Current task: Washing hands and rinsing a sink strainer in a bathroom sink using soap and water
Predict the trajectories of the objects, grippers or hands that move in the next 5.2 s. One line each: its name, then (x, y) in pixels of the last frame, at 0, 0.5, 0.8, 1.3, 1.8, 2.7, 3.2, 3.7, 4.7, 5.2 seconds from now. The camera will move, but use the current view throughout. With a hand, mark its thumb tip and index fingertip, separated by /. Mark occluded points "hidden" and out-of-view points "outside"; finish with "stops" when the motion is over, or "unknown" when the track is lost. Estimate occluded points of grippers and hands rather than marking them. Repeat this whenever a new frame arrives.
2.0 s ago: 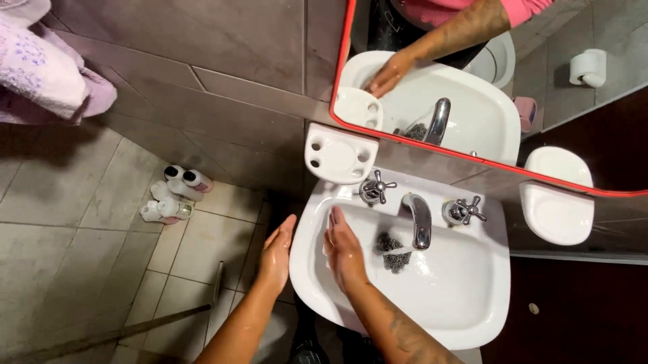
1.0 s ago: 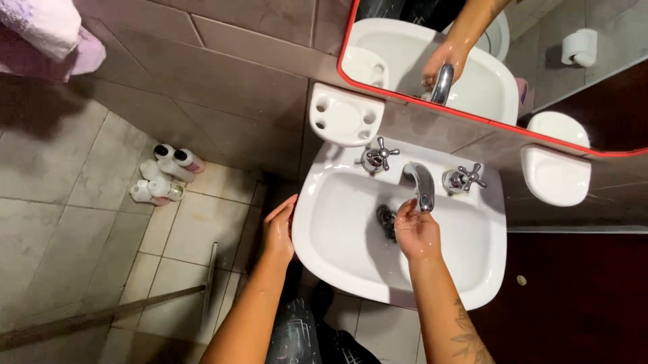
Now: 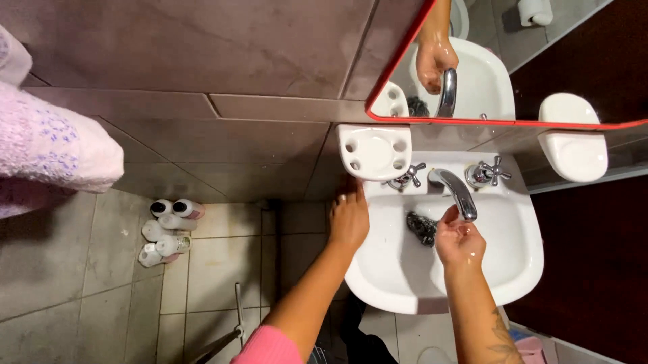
left hand: (365, 199)/(360, 183) (364, 199)/(361, 179) (337, 220)/(337, 207) (358, 267)/(370, 265) (319, 225)/(321, 229) (384, 257)/(389, 241) (387, 254)/(388, 243) (387, 250)/(383, 244) (382, 254)/(379, 244) (386, 250)/(381, 242)
right hand: (463, 218)/(462, 209) (450, 218)/(444, 210) (458, 228)/(455, 219) (402, 282)/(386, 284) (417, 285)/(415, 275) (421, 228)/(408, 235) (488, 254)/(484, 246) (385, 190)/(393, 198) (421, 256)/(422, 265) (403, 194)/(404, 200)

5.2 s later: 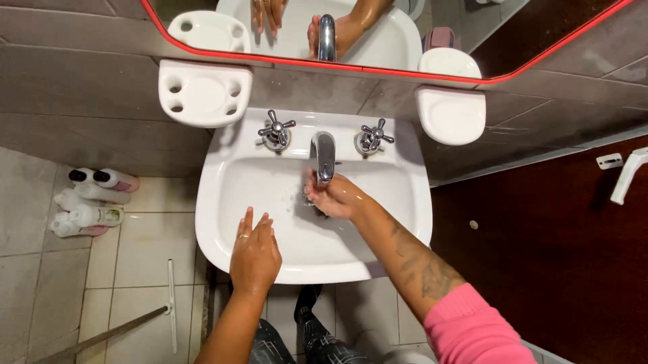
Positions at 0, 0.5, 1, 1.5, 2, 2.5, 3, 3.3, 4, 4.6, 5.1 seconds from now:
left hand: (270, 230)/(270, 222) (269, 231)/(270, 223) (270, 232)/(273, 223) (270, 231)/(272, 221) (270, 231)/(270, 224) (270, 211)/(272, 203) (345, 163)/(359, 168) (315, 173)/(330, 180) (271, 215)/(268, 209) (327, 176)/(328, 186) (302, 192)/(310, 203)
right hand: (312, 175)/(310, 181) (400, 242)/(390, 225) (294, 197)/(292, 217) (323, 181)/(317, 181) (373, 261)/(370, 245) (311, 182)/(304, 190) (329, 217)/(316, 223) (349, 262)/(348, 250) (297, 162)/(296, 174) (398, 229)/(392, 211) (302, 195)/(295, 199)

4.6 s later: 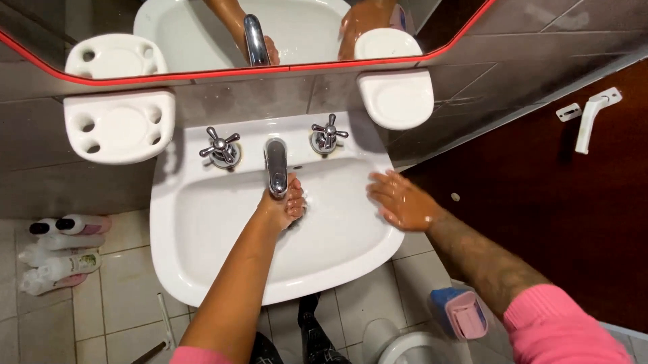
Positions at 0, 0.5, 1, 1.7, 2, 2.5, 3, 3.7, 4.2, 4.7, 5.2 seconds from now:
steel wool scrubber: (293, 209) (293, 209) (293, 209) (293, 209) (293, 209) (293, 209) (293, 209) hidden hidden hidden (316, 193)
left hand: (297, 176)/(299, 186) (271, 199)/(282, 208) (253, 220)/(268, 223) (262, 254)/(278, 256) (247, 261)/(262, 268) (219, 266)/(233, 267) (263, 249)/(276, 238) (182, 256)/(199, 242) (198, 250)/(208, 237) (271, 219)/(277, 216) (288, 189)/(292, 189)
right hand: (377, 215)/(368, 198) (274, 201)/(268, 207) (298, 197)/(291, 193) (429, 205)/(414, 203) (384, 259)/(371, 255) (310, 177)/(305, 176) (387, 224)/(381, 233) (291, 205)/(279, 199) (302, 195)/(300, 188) (298, 206)/(286, 204) (310, 200)/(301, 197)

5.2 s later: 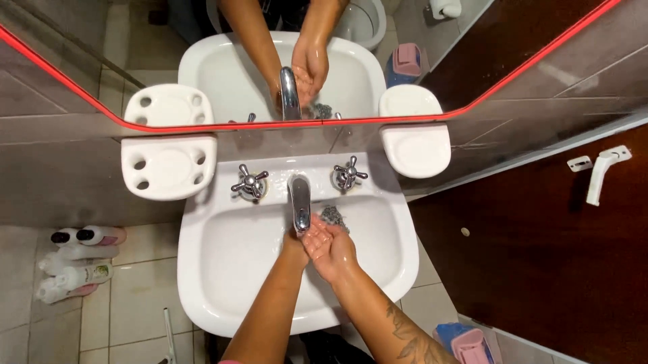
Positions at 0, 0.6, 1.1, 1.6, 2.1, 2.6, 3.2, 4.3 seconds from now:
left hand: (304, 211)/(307, 211) (288, 205)/(298, 204) (304, 195)/(320, 193) (287, 183)/(314, 179) (250, 242)/(267, 233) (269, 241)/(281, 226) (260, 241)/(270, 229) (286, 219)/(293, 211)
right hand: (324, 224)/(315, 220) (312, 222)/(311, 218) (315, 227)/(312, 226) (323, 189)/(306, 182) (313, 231)/(307, 231) (308, 236)/(301, 232) (321, 231)/(312, 226) (315, 222)/(312, 229)

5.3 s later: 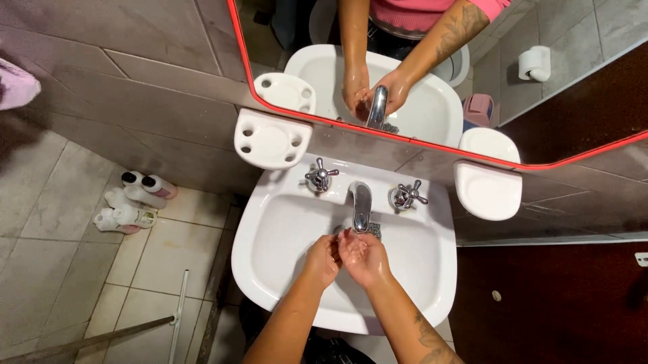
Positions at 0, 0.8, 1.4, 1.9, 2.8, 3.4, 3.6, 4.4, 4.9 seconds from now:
left hand: (333, 234)/(341, 237) (343, 234)/(352, 236) (343, 221)/(349, 223) (366, 225)/(377, 228) (294, 243)/(292, 229) (312, 258)/(315, 252) (304, 263)/(308, 256) (307, 230)/(315, 229) (360, 220)/(364, 228)
right hand: (356, 236)/(353, 231) (395, 234)/(389, 230) (366, 223)/(359, 217) (437, 216)/(435, 207) (309, 220)/(308, 230) (361, 213)/(353, 225) (395, 262)/(390, 253) (345, 220)/(343, 220) (430, 215)/(426, 197)

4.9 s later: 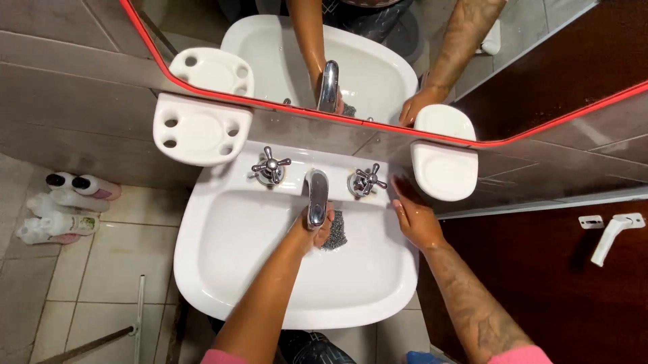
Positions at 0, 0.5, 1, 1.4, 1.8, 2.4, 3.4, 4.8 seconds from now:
left hand: (327, 209)/(332, 217) (295, 249)/(303, 255) (245, 249)/(253, 252) (236, 256)/(245, 250) (227, 250)/(237, 239) (198, 255)/(213, 248) (209, 263)/(225, 256) (180, 304)/(192, 285)
right hand: (395, 201)/(391, 182) (346, 321)/(351, 289) (301, 192)/(300, 199) (347, 275)/(354, 269) (237, 257)/(229, 259) (286, 211)/(267, 210) (332, 209)/(326, 200) (356, 247)/(351, 234)

